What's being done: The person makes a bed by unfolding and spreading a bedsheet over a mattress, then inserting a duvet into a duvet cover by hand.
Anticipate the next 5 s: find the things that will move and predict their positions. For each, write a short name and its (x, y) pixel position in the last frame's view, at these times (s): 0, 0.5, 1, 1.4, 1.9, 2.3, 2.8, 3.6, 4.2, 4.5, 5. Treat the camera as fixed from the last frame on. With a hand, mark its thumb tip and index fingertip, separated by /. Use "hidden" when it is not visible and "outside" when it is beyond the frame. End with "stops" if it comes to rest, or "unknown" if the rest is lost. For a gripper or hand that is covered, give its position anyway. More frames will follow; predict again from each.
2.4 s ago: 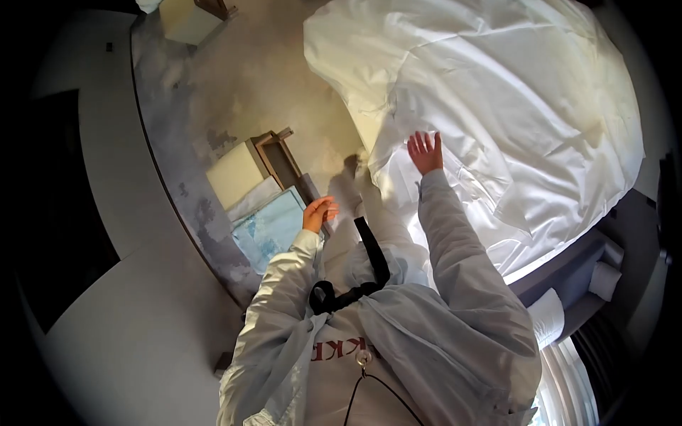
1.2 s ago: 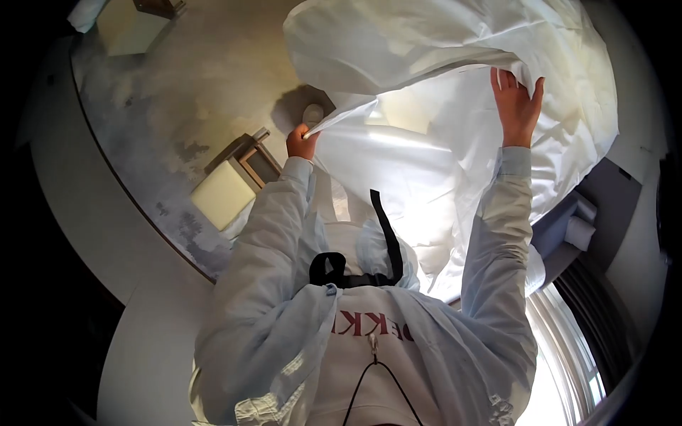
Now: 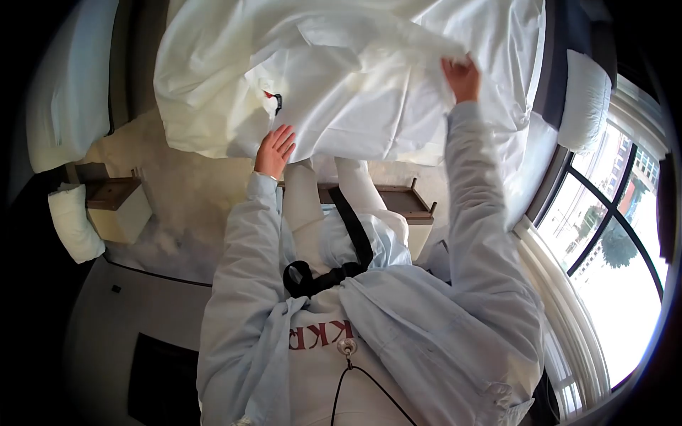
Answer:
white duvet cover: (352, 80) (378, 76) (356, 69) outside stops
white quilted duvet: (584, 101) (584, 101) (584, 101) (584, 101) (584, 101) (584, 101) (584, 101) (584, 101) (584, 101) (609, 111) (598, 105)
left hand: (270, 132)/(285, 126) (321, 106)/(336, 100) (350, 116)/(354, 119) (454, 134)/(451, 150) (537, 204)/(533, 207) (553, 201)/(551, 202) (594, 190)/(593, 189) (604, 153)/(603, 154) (605, 135)/(603, 134) (610, 126)/(607, 118) (607, 130)/(607, 123)
right hand: (469, 55)/(462, 49) (467, 81)/(463, 68) (477, 149)/(484, 154) (469, 200)/(481, 183) (519, 263)/(523, 256) (534, 248)/(537, 241) (580, 222)/(580, 217) (607, 178)/(607, 174) (608, 139)/(605, 136) (604, 125)/(600, 118) (610, 128)/(608, 120)

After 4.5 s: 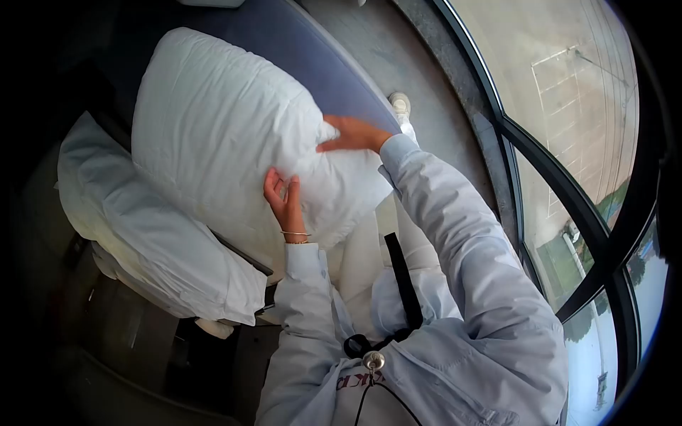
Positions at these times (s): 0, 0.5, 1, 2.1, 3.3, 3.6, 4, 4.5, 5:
white quilted duvet: (250, 149) (256, 180) (255, 182) (277, 275) (303, 324) (302, 328) (268, 319) (214, 308) (207, 252)
left hand: (295, 178)/(274, 170) (268, 247)/(251, 246) (262, 263)/(256, 253) (322, 366)/(318, 363) (337, 358)/(335, 355) (324, 359)/(323, 356) (286, 362)/(283, 357) (229, 372)/(224, 370) (225, 328)/(224, 328)
right hand: (323, 150)/(319, 124) (287, 205)/(272, 185) (264, 206)/(271, 194) (330, 364)/(330, 359) (290, 366)/(287, 361) (282, 360)/(280, 356) (262, 363)/(259, 359) (214, 365)/(213, 364) (236, 318)/(235, 313)

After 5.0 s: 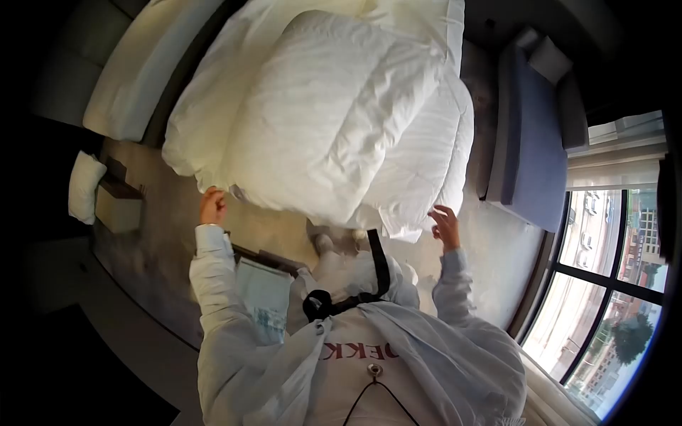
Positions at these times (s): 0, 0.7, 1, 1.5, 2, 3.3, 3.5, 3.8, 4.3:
white quilted duvet: (352, 122) (352, 122) (339, 127) (328, 113) (322, 114) (317, 129) (314, 129) (305, 124) (296, 123)
left hand: (220, 191)/(215, 188) (261, 241)/(259, 239) (241, 239)/(240, 240) (183, 194)/(193, 176) (213, 143)/(210, 127) (233, 150)/(232, 142) (230, 145)/(229, 139) (226, 146)/(225, 141) (235, 161)/(233, 150)
right hand: (433, 212)/(435, 207) (361, 153)/(381, 153) (354, 125)/(358, 129) (196, 167)/(204, 146) (235, 129)/(247, 111) (379, 80)/(405, 86) (361, 75)/(374, 88) (317, 48)/(326, 43) (224, 109)/(225, 81)

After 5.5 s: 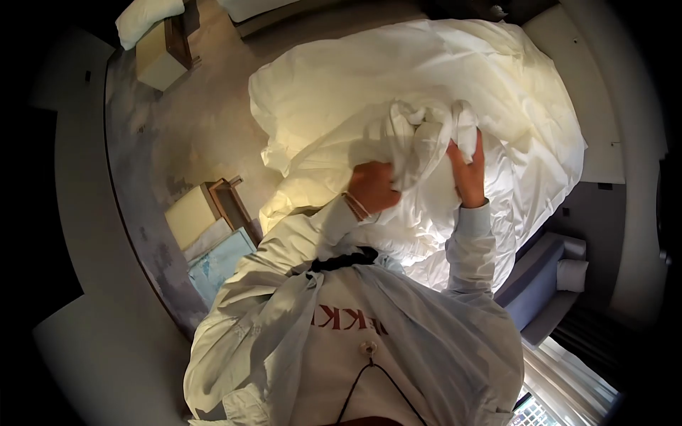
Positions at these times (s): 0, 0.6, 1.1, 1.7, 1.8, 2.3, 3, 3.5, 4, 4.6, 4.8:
white duvet cover: (405, 64) (405, 64) (405, 64) (405, 64) (405, 64) (405, 64) (320, 91) (317, 87) (321, 102) (331, 123) (338, 122)
white quilted duvet: (410, 176) (426, 172) (472, 240) (423, 202) (421, 190) (419, 171) (418, 170) (417, 171) (438, 198) (423, 182) (412, 153)
left hand: (394, 187)/(390, 180) (362, 180)/(357, 145) (390, 305)/(421, 291) (368, 189)/(378, 164) (374, 201)/(388, 159) (377, 243)/(392, 225) (319, 162)/(329, 151) (329, 156)/(333, 145) (327, 147)/(326, 144) (322, 122)/(321, 121) (339, 101)/(337, 97)
right hand: (450, 143)/(464, 122) (495, 194)/(497, 188) (561, 317)/(567, 304) (460, 220)/(463, 210) (451, 204)/(454, 194) (383, 181)/(378, 152) (309, 246)/(316, 221) (320, 171)/(336, 152) (439, 216)/(460, 209) (401, 199)/(416, 185) (349, 181)/(366, 157)

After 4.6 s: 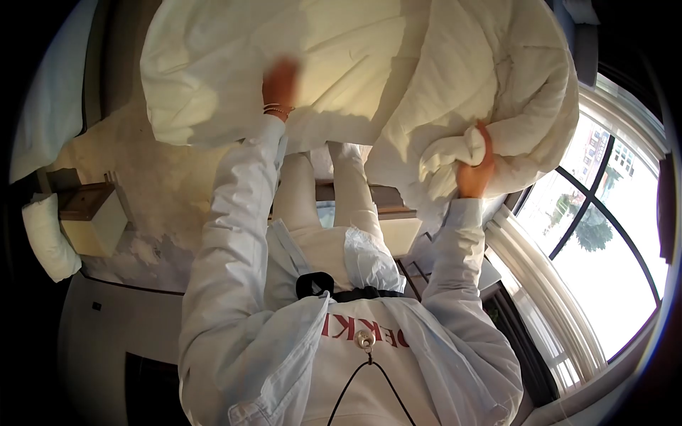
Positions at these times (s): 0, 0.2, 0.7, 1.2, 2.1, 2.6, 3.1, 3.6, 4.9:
white duvet cover: (309, 64) (324, 77) (249, 92) (203, 98) (183, 44) (179, 47) outside outside (184, 32)
white quilted duvet: (480, 106) (471, 100) (483, 88) (460, 53) (452, 36) (457, 18) (506, 56) (479, 52) (460, 44)
left hand: (295, 68)/(293, 67) (309, 55)/(302, 50) (409, 151)/(397, 143) (385, 148)/(376, 133) (330, 116)/(324, 109) (351, 115)/(340, 126) (425, 197)/(421, 185) (283, 91)/(289, 55) (317, 121)/(297, 128)
right hand: (465, 146)/(477, 122) (401, 168)/(408, 126) (288, 133)/(279, 113) (312, 118)/(306, 102) (371, 148)/(355, 139) (397, 49)/(363, 19) (395, 149)/(384, 129) outside (257, 87)/(244, 56)

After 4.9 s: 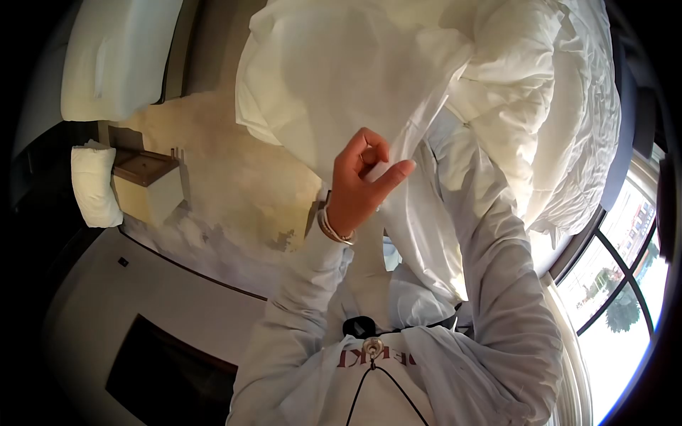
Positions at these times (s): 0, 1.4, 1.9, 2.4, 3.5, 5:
white duvet cover: (352, 80) (335, 79) (364, 112) outside (312, 22) (274, 151)
white quilted duvet: (533, 112) (513, 123) hidden hidden hidden (359, 223)
left hand: (403, 162)/(384, 164) (350, 146)/(329, 148) (443, 347)/(431, 347) (376, 143)/(377, 106) (370, 180)/(360, 143) (316, 257)/(306, 234)
right hand: (349, 114)/(341, 81) (353, 160)/(339, 129) unknown

